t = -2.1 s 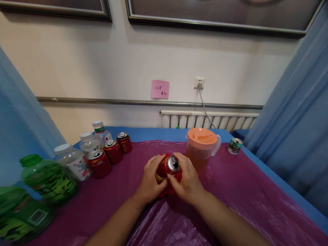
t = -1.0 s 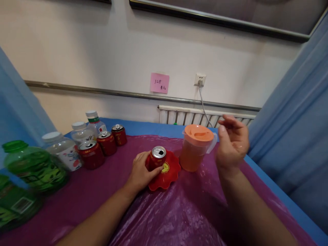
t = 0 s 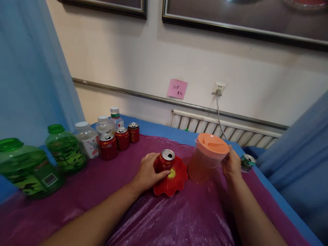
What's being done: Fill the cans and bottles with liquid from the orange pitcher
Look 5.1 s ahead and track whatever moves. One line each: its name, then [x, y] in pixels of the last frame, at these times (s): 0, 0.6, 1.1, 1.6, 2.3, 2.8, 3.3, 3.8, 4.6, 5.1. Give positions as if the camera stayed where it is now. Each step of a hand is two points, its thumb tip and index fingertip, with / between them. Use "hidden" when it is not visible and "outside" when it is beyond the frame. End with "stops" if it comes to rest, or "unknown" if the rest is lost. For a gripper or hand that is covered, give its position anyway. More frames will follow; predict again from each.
red drink can: [165, 161] [167, 164] [170, 167] [170, 168] [170, 169] [171, 169] [171, 170] stops
clear pitcher with orange lid: [208, 158] [209, 160] [203, 171] [202, 173] [200, 175] [200, 175] [198, 176] [197, 179] stops
left hand: [169, 171]/[164, 157] [170, 176]/[166, 159] [172, 180]/[168, 163] [173, 182]/[169, 164] [173, 184]/[169, 165] [173, 185]/[170, 164] [174, 187]/[171, 164] [174, 188]/[170, 165] stops
right hand: [229, 145]/[227, 154] [228, 142]/[232, 151] [219, 147]/[226, 155] [215, 149]/[222, 156] [212, 151]/[220, 158] stops

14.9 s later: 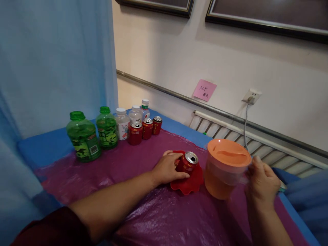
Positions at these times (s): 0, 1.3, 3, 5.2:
red drink can: [188, 163] [186, 160] [282, 195] [284, 200]
red drink can: [135, 133] [135, 133] [135, 133] [166, 132]
left hand: [189, 179]/[187, 158] [188, 173]/[184, 152] [184, 159]/[185, 153] [172, 146]/[170, 141]

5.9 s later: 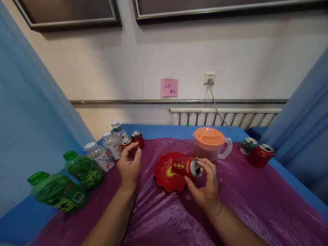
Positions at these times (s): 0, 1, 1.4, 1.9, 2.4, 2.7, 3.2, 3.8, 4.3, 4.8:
clear pitcher with orange lid: [208, 148] [208, 148] [208, 148] [208, 148] [208, 148] [206, 150] [205, 157] [200, 162] stops
red drink can: [187, 167] [182, 171] [178, 173] [162, 162] [164, 162] [166, 163] [168, 165] [169, 167] stops
left hand: [140, 149]/[137, 144] [169, 178]/[170, 157] [180, 188]/[182, 165] [167, 168]/[162, 154] [168, 167]/[164, 154] [170, 171]/[166, 158] [171, 173]/[167, 158] [172, 177]/[169, 160] stops
right hand: [189, 176]/[199, 162] [185, 180]/[193, 164] [181, 184]/[188, 165] [195, 173]/[202, 157] [230, 147]/[234, 144] [224, 138]/[223, 147] [215, 138]/[226, 147] [202, 143]/[215, 150] [197, 144]/[213, 151] [199, 144]/[213, 151]

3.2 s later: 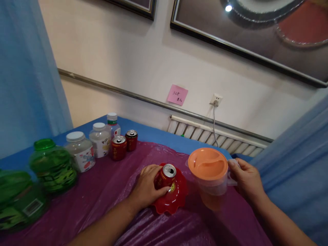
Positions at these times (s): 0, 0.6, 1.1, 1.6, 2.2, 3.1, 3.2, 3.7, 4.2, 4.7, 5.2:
clear pitcher with orange lid: [210, 178] [208, 183] [205, 184] [206, 183] stops
left hand: [167, 188]/[165, 169] [169, 194]/[168, 172] [169, 195]/[168, 174] [169, 195]/[168, 174] [169, 196]/[168, 174] [169, 196]/[168, 175] [169, 196]/[168, 175] [168, 194]/[167, 174] stops
right hand: [227, 161]/[234, 172] [217, 165]/[226, 174] [212, 164]/[223, 175] [213, 164]/[223, 174] [213, 164]/[224, 174] [213, 164]/[224, 174] [213, 164]/[224, 174] [210, 162]/[225, 173] stops

